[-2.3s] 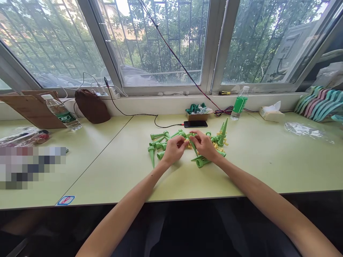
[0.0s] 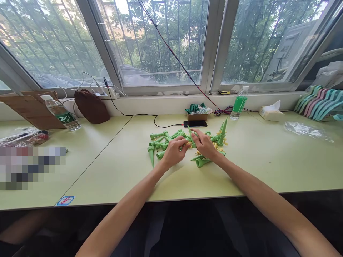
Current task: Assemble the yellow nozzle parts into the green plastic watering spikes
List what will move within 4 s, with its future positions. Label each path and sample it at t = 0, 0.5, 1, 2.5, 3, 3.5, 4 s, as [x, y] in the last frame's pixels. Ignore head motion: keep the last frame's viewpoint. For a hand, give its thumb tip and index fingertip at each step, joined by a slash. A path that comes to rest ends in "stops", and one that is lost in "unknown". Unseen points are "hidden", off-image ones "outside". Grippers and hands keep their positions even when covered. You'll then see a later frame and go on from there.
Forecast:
small yellow nozzle part: [188, 143] [187, 142] [186, 141] [185, 139] [184, 136] hidden hidden
left hand: [191, 144]/[190, 149] [189, 140]/[187, 146] [186, 138]/[185, 144] [187, 139]/[186, 141] [184, 134]/[183, 143] stops
right hand: [192, 134]/[189, 130] [194, 135]/[186, 131] [190, 139]/[186, 138] [188, 139]/[196, 145] [188, 137]/[189, 139] [188, 139]/[187, 141] [187, 140]/[188, 144]

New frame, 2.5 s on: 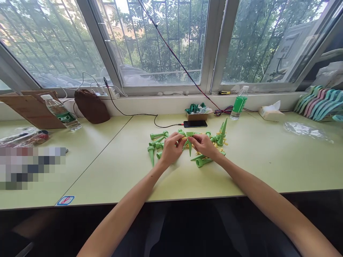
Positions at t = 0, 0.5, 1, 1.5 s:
right hand: [188, 139]/[196, 145] [189, 137]/[189, 139] [188, 139]/[188, 141] [188, 140]/[188, 144]

